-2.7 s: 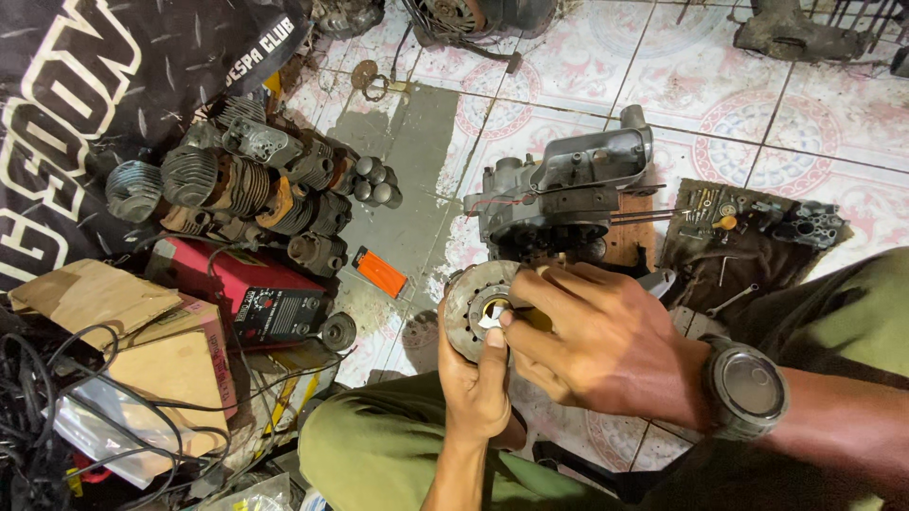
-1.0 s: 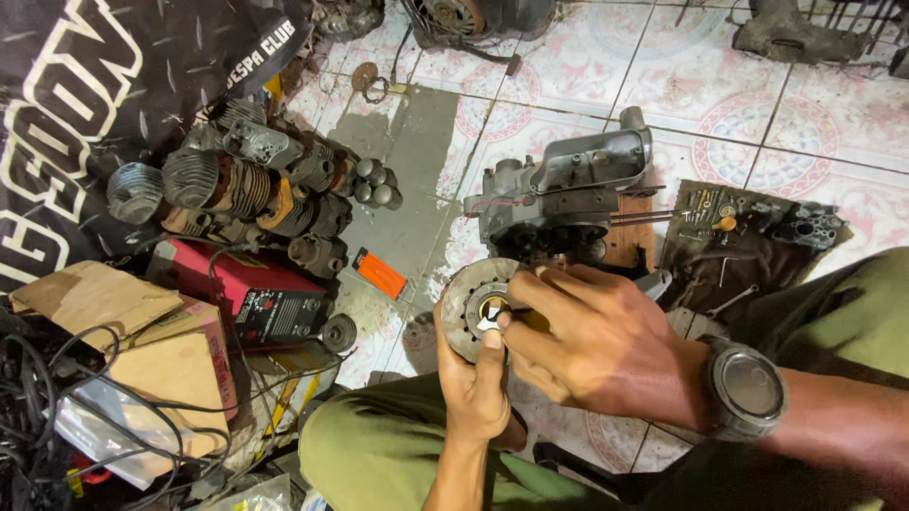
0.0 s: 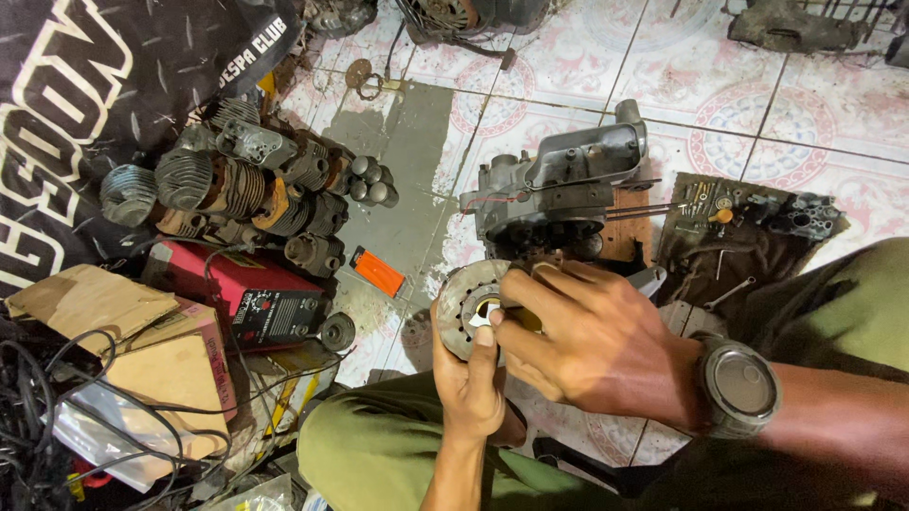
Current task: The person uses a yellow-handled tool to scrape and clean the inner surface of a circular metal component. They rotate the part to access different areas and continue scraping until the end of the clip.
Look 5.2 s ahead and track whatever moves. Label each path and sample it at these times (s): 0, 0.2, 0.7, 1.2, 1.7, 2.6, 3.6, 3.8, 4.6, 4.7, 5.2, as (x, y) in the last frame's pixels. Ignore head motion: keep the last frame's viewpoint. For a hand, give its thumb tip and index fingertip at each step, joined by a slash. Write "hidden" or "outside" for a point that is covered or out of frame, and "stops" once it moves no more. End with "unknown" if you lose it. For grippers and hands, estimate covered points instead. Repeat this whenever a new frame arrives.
yellow-handled scraping tool: (525, 319) (526, 322) (525, 326) (522, 322) (523, 327) (522, 304) (506, 318) (512, 311) (516, 307) (516, 308) (523, 314)
left hand: (484, 336)/(475, 300) (485, 341)/(474, 301) (485, 343)/(473, 295) (481, 340)/(469, 302) (482, 344)/(470, 300) (456, 335)/(453, 295) (432, 332)/(462, 268) (433, 327)/(465, 267) (436, 326)/(472, 272) stops
right hand: (487, 355)/(521, 339) (489, 355)/(519, 340) (486, 357)/(523, 346) (494, 349)/(513, 337) (489, 361)/(510, 339) (499, 319)/(508, 301) (493, 334)/(512, 332) (503, 336)/(518, 336) (497, 341)/(514, 335) (497, 340)/(516, 336) (501, 346)/(525, 337)

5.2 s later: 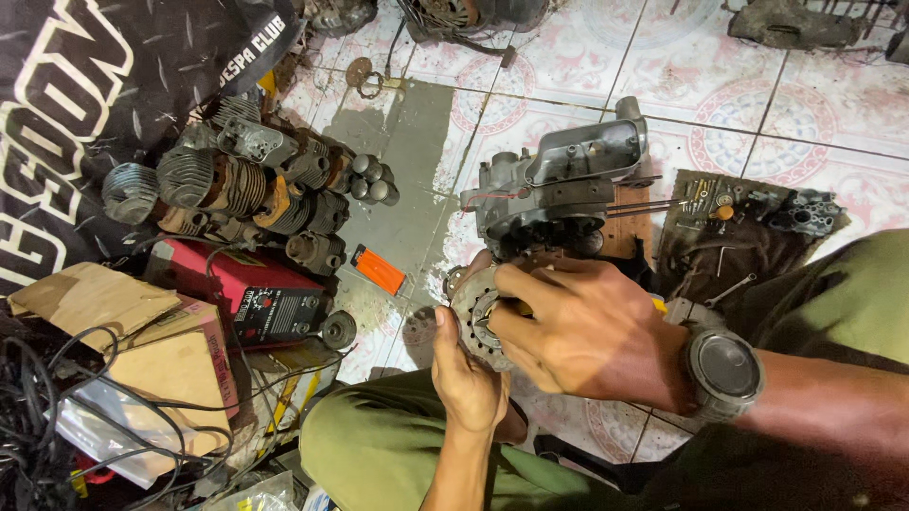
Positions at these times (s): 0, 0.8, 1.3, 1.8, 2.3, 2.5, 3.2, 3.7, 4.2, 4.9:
yellow-handled scraping tool: (523, 307) (527, 291) (525, 299) (527, 304) (526, 313) (525, 311) (528, 299) (572, 268) (547, 298) (531, 287)
left hand: (440, 320)/(478, 269) (444, 317)/(485, 272) (443, 317)/(483, 272) (445, 317)/(482, 275) (445, 318)/(484, 274) (446, 318)/(484, 274) (445, 318)/(485, 276) (470, 316)/(484, 269) (485, 341)/(476, 265) (486, 327)/(459, 268)
right hand: (501, 339)/(525, 330) (504, 342)/(525, 319) (501, 337)/(524, 320) (505, 337)/(527, 322) (506, 343)/(526, 333) (506, 343)/(523, 325) (509, 335)/(529, 322) (527, 262)/(550, 265) (518, 306)/(535, 299) (512, 313)/(530, 307)

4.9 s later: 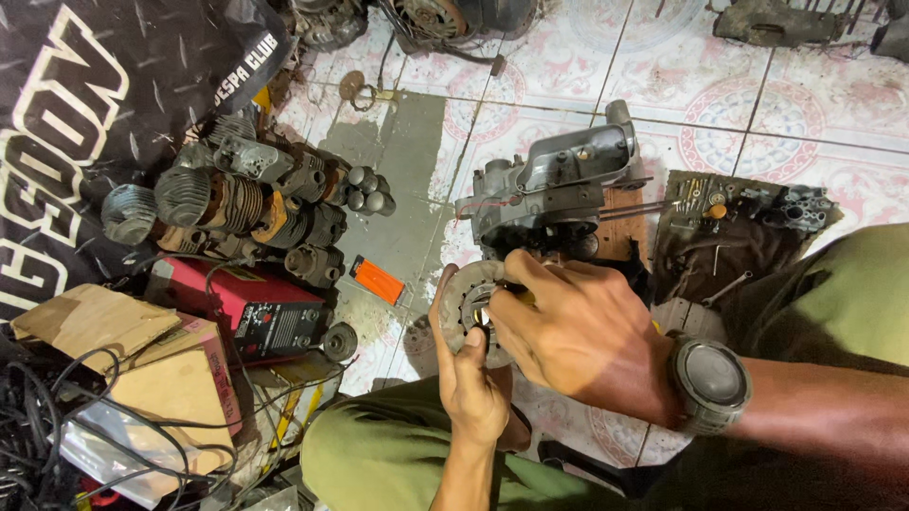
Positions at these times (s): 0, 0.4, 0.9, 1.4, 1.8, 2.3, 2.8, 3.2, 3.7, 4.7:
round metal clutch plate with brass bushing: (484, 312) (485, 308) (473, 308) (467, 307) (462, 304) (461, 301) (452, 307) (454, 310) (472, 305) (404, 343)
yellow-handled scraping tool: (517, 297) (499, 302) (501, 314) (497, 326) (490, 326) (483, 326) (501, 326) (512, 311) (525, 294) (504, 316)
left hand: (475, 338)/(448, 279) (428, 336)/(445, 291) (413, 326)/(453, 269) (412, 328)/(438, 270) (408, 333)/(429, 273) (408, 335)/(426, 277) (398, 338)/(417, 276) (430, 324)/(423, 276) (413, 316)/(455, 283) (329, 349)/(390, 285)
right hand: (499, 323)/(516, 317) (490, 320)/(514, 310) (485, 324)/(504, 341) (483, 341)/(491, 351) (473, 347)/(487, 351) (470, 344)/(486, 360) (472, 330)/(492, 326) (513, 260)/(525, 248) (489, 309)/(486, 283) (480, 337)/(467, 309)

